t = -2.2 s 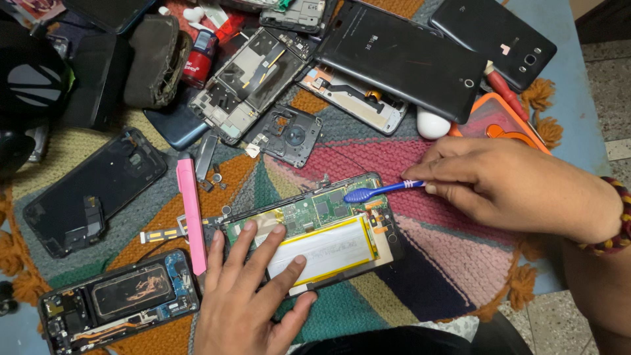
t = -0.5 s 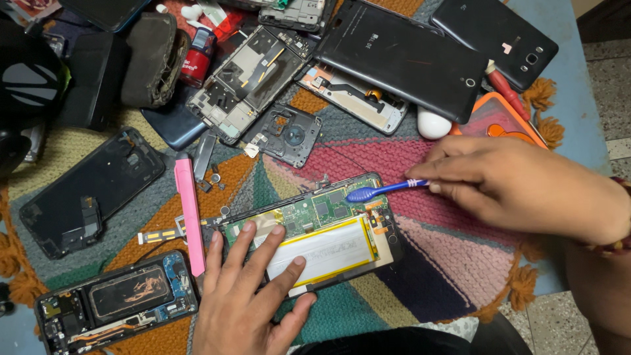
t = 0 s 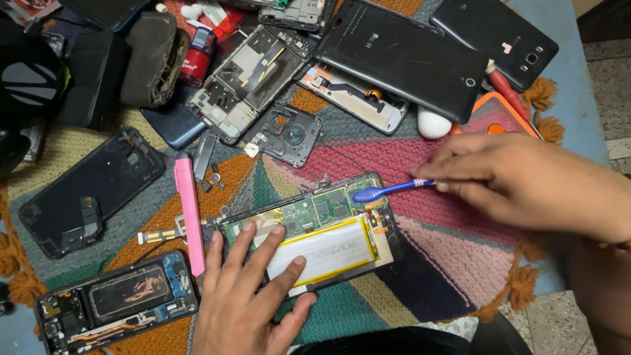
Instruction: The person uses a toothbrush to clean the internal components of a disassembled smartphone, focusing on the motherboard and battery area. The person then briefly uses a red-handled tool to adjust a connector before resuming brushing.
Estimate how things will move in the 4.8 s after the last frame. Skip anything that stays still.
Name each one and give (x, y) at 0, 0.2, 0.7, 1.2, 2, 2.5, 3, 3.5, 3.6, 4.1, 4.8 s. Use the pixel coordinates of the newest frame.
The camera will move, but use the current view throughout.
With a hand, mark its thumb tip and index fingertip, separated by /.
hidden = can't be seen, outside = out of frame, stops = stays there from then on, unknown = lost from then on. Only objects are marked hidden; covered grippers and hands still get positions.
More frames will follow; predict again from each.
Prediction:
blue toothbrush: (402, 186) (393, 184) (396, 179) (395, 184) (390, 193) (383, 205) (392, 180) (387, 240) (387, 239) (359, 214) (383, 204)
right hand: (447, 192)/(419, 179) (448, 190)/(416, 174) (452, 190)/(420, 175) (449, 190)/(419, 178) (446, 198)/(412, 184) (444, 200)/(408, 194) (431, 190)/(409, 176) (411, 244)/(365, 216) (411, 243)/(366, 217) (413, 216)/(365, 199) (441, 210)/(391, 198)

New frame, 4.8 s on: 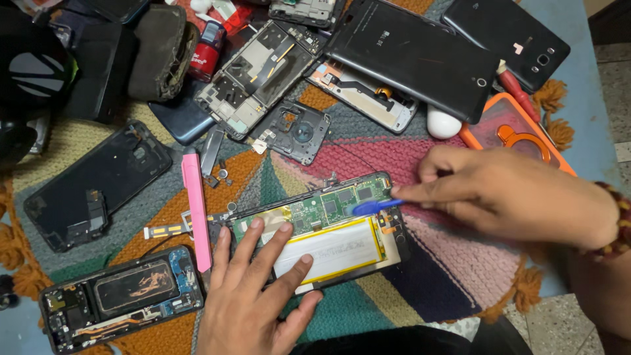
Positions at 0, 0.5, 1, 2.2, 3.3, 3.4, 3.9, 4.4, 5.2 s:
blue toothbrush: (388, 204) (396, 195) (403, 187) (401, 226) (389, 200) (389, 197) (386, 197) (368, 214) (376, 201)
right hand: (447, 211)/(396, 197) (459, 198)/(403, 183) (458, 194)/(413, 183) (411, 213)/(393, 176) (426, 208)/(405, 191) (424, 205)/(402, 186) (425, 211)/(403, 192) (426, 217)/(390, 202) (428, 208)/(392, 195)

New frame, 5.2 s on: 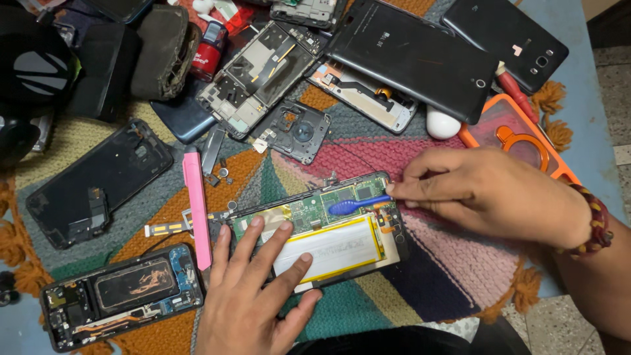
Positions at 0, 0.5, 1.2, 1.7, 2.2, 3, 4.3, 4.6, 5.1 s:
blue toothbrush: (375, 200) (381, 197) (379, 199) (372, 208) (374, 197) (373, 199) (388, 163) (399, 233) (388, 232)
right hand: (426, 206)/(390, 194) (432, 201)/(399, 191) (420, 205)/(398, 193) (425, 209)/(392, 198) (425, 200)/(392, 192) (422, 202)/(390, 194) (421, 184)/(403, 162) (412, 247)/(376, 215) (409, 258)/(370, 215)

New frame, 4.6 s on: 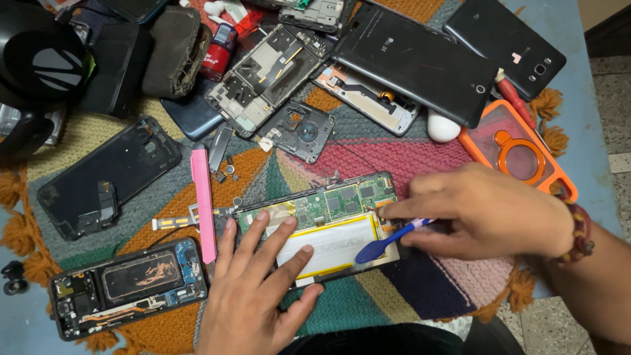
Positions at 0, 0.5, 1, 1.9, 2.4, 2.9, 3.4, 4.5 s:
blue toothbrush: (401, 233) (390, 231) (397, 198) (381, 197) (383, 200) (384, 197) (382, 194) (379, 200)
right hand: (414, 247)/(379, 214) (410, 257)/(372, 214) (432, 204)/(412, 190) (427, 203)/(398, 190) (429, 205)/(398, 193) (427, 201)/(400, 191) (422, 203)/(398, 191) (420, 207)/(396, 194)

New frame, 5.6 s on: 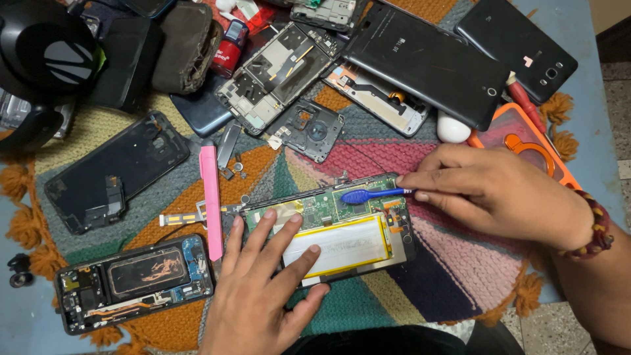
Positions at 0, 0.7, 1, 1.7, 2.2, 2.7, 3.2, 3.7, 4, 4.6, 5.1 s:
blue toothbrush: (390, 192) (367, 193) (360, 209) (367, 179) (370, 179) (356, 222) (357, 216) (362, 200) (355, 209) (371, 211) (367, 205)
left hand: (323, 294)/(314, 255) (323, 294)/(314, 255) (322, 293)/(315, 253) (324, 292)/(308, 247) (316, 277)/(292, 235) (309, 273)/(294, 240) stops
right hand: (426, 203)/(404, 187) (420, 206)/(400, 191) (419, 220)/(386, 206) (418, 193)/(398, 177) (421, 193)/(401, 176) (404, 222)/(388, 207) (417, 223)/(385, 213) (419, 214)/(387, 202) (417, 218)/(379, 208) (429, 217)/(393, 208) (423, 211)/(390, 204)

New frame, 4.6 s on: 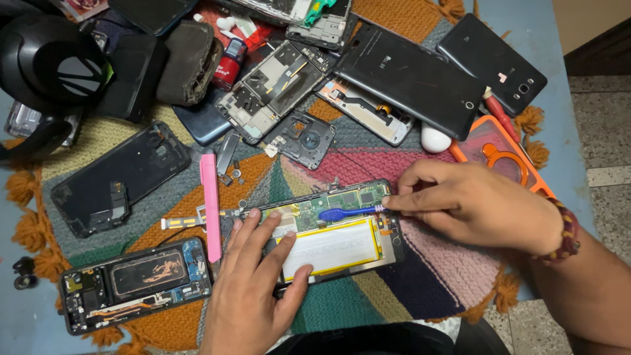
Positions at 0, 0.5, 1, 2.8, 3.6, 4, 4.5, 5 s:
blue toothbrush: (365, 211) (361, 206) (361, 206) (360, 206) (348, 209) (347, 206) (341, 212) (336, 194)
right hand: (418, 217)/(385, 208) (413, 211)/(382, 204) (414, 209)/(383, 203) (416, 212)/(383, 202) (404, 217)/(371, 208) (402, 215)/(370, 205) (394, 219)/(362, 210) (382, 210)/(363, 193)

